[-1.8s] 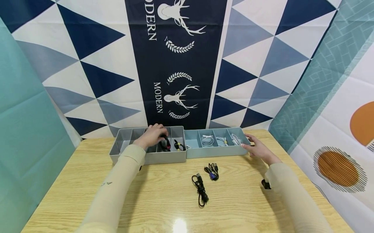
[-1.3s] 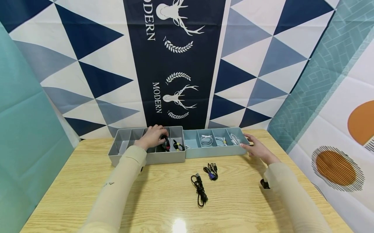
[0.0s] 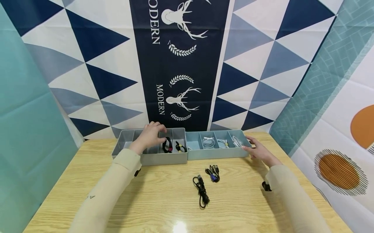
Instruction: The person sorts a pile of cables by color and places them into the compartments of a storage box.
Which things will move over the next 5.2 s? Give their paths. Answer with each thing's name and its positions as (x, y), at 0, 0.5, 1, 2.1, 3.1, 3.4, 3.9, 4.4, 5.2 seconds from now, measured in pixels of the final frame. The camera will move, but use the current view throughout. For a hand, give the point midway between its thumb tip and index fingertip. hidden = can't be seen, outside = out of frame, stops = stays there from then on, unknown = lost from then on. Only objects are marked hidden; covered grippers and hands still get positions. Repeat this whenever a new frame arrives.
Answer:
left hand: (172, 137) (173, 137) (179, 142) (195, 164) (203, 176) (204, 180) (206, 184) (205, 184) (202, 182)

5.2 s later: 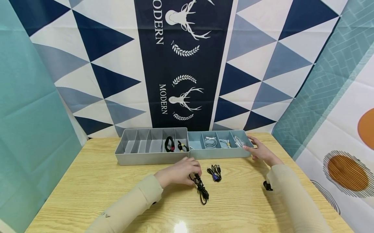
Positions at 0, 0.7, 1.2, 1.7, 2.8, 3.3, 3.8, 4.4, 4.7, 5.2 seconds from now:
long bundled black cable: (200, 187) (197, 182) (193, 177) (190, 173) (183, 158) (178, 150) (170, 144) (164, 139) (160, 138) (154, 136)
left hand: (203, 181) (200, 176) (197, 171) (193, 167) (186, 154) (181, 146) (174, 140) (167, 137) (163, 136) (157, 134)

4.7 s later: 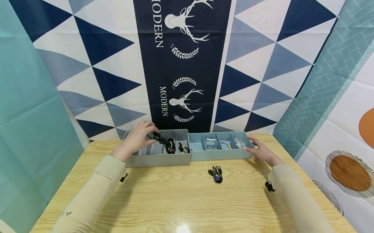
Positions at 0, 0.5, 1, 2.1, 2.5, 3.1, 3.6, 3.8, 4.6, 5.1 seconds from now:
long bundled black cable: (160, 139) (154, 137) (150, 138) (153, 140) stops
left hand: (163, 137) (157, 136) (152, 136) (155, 139) (156, 140) (157, 142) (158, 141) (158, 142) (157, 139) (156, 137)

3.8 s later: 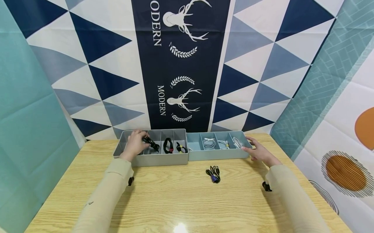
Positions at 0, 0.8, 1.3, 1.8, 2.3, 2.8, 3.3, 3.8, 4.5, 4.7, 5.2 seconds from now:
left hand: (156, 141) (155, 138) (154, 136) (155, 134) (159, 132) (165, 130) (173, 133) (183, 138) (196, 148) (198, 151) (204, 157)

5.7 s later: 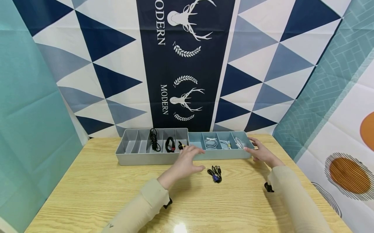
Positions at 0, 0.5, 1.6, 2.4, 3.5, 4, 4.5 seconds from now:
left hand: (211, 160) (216, 165) (218, 171) (216, 175) (217, 178) (215, 177) (212, 174)

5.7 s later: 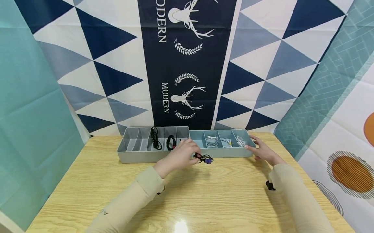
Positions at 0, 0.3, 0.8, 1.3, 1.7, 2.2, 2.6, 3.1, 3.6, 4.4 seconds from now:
black cable bundle with blue tie: (203, 158) (199, 154) (191, 145) (182, 138) (174, 133) (164, 130) (156, 128) (148, 126) (143, 128) (139, 135)
left hand: (205, 158) (201, 155) (194, 147) (185, 139) (176, 135) (167, 132) (159, 131) (151, 130) (145, 132) (142, 138)

